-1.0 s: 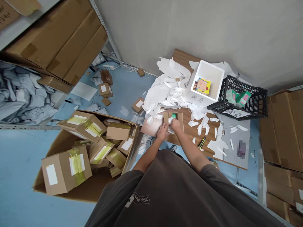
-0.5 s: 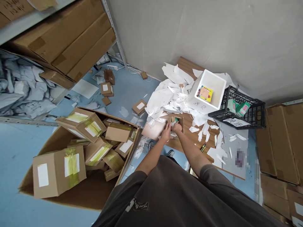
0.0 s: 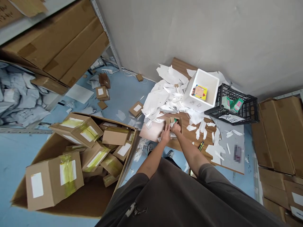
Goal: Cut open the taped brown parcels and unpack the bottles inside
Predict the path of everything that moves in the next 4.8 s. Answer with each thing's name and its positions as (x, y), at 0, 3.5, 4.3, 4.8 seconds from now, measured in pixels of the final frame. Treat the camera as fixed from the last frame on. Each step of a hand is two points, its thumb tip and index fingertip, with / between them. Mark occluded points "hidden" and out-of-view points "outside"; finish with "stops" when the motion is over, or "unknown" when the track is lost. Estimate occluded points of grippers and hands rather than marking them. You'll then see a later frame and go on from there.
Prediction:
small brown cardboard parcel: (173, 126) (176, 134) (171, 125) (171, 125)
green and pink product box: (175, 122) (186, 126) (188, 135) (189, 131)
left hand: (173, 139)/(171, 125) (170, 132)/(171, 128) (189, 137)/(186, 132) (193, 133)/(189, 126)
right hand: (169, 127)/(178, 122) (184, 129)/(194, 121) (191, 140)/(195, 136) (189, 138)/(194, 131)

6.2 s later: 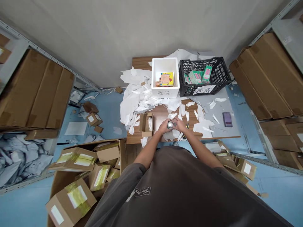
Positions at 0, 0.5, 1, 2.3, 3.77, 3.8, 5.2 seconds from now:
pale bottle with silver cap: (171, 125) (171, 124) (176, 112) (175, 106) (176, 105) (176, 105) (175, 117)
left hand: (172, 130)/(172, 120) (173, 129)/(172, 120) (174, 126)/(166, 109) (178, 125)/(169, 102) (179, 125)/(169, 100) (179, 125)/(169, 100) (177, 116)/(174, 108)
right hand: (173, 127)/(171, 122) (174, 128)/(170, 121) (178, 109)/(180, 103) (171, 118)/(180, 96) (170, 117)/(177, 96) (170, 117)/(177, 97) (172, 123)/(178, 112)

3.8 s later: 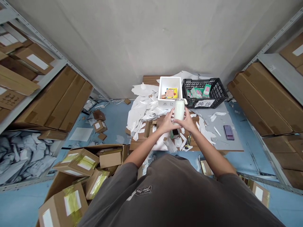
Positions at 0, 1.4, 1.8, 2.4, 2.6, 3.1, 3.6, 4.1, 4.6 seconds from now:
pale bottle with silver cap: (179, 111) (178, 124) (178, 124) (176, 127) (175, 130) hidden hidden hidden hidden
left hand: (182, 128)/(173, 107) (180, 122)/(178, 115) (179, 124)/(177, 117) (176, 130)/(176, 121) (175, 133)/(174, 124) (176, 135)/(175, 129) (174, 129)/(173, 126) (173, 135)/(173, 133) (174, 137)/(171, 129)
right hand: (174, 120)/(180, 104) (176, 130)/(181, 120) (174, 130)/(179, 121) (173, 136)/(175, 127) (172, 135)/(175, 127) (173, 136)/(175, 129) (175, 132)/(176, 127) (175, 136)/(176, 134) (175, 137)/(175, 128)

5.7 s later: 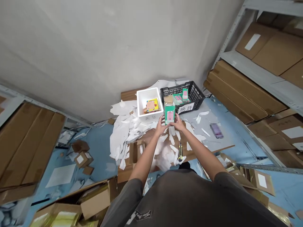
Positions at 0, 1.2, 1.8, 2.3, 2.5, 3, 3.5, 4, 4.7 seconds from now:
small brown cardboard parcel: (137, 151) (137, 151) (139, 157) (145, 153) (157, 146) (268, 178) outside hidden hidden
green and pink product box: (169, 114) (180, 104) (177, 99) (177, 99) (177, 99) (177, 99) hidden hidden hidden
left hand: (171, 124)/(164, 114) (181, 106)/(179, 99) (141, 164)/(138, 157) unknown
right hand: (170, 123)/(171, 112) (184, 103)/(185, 97) (138, 161)/(138, 153) (148, 165)/(149, 164) (161, 161)/(161, 160) (264, 197)/(264, 194) outside (262, 189)/(263, 177) outside

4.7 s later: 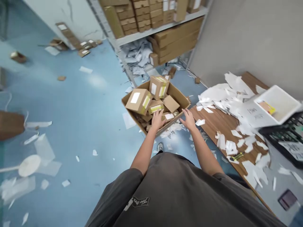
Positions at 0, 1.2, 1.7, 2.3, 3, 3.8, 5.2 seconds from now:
oblong brown parcel with yellow tape: (156, 107) (156, 107) (155, 106) (155, 104) (158, 106) (152, 119) (148, 121)
brown parcel with yellow tape over white label: (159, 86) (159, 86) (159, 86) (159, 86) (159, 86) (159, 86) (153, 95)
left hand: (165, 120)/(164, 110) (150, 111)/(143, 107) (140, 114)/(133, 109) (155, 107)/(152, 102) (158, 109)/(154, 106) (152, 130)/(147, 124) unknown
right hand: (181, 119)/(182, 109) (142, 105)/(139, 98) (138, 104)/(137, 95) (159, 104)/(158, 99) (165, 107)/(162, 102) (160, 123)/(155, 119) (161, 101)/(157, 92)

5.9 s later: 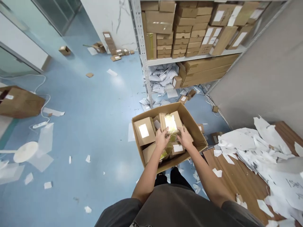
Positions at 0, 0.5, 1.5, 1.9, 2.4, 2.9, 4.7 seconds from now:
brown parcel with yellow tape over white label: (170, 123) (223, 137) (268, 197) (268, 199) (269, 199) (277, 209) (262, 193)
left hand: (169, 135)/(168, 127) (212, 152)/(218, 144) unknown
right hand: (178, 134)/(177, 128) (227, 159)/(230, 153) (268, 218)/(281, 214) (298, 212)/outside (267, 217)/(275, 212) outside outside

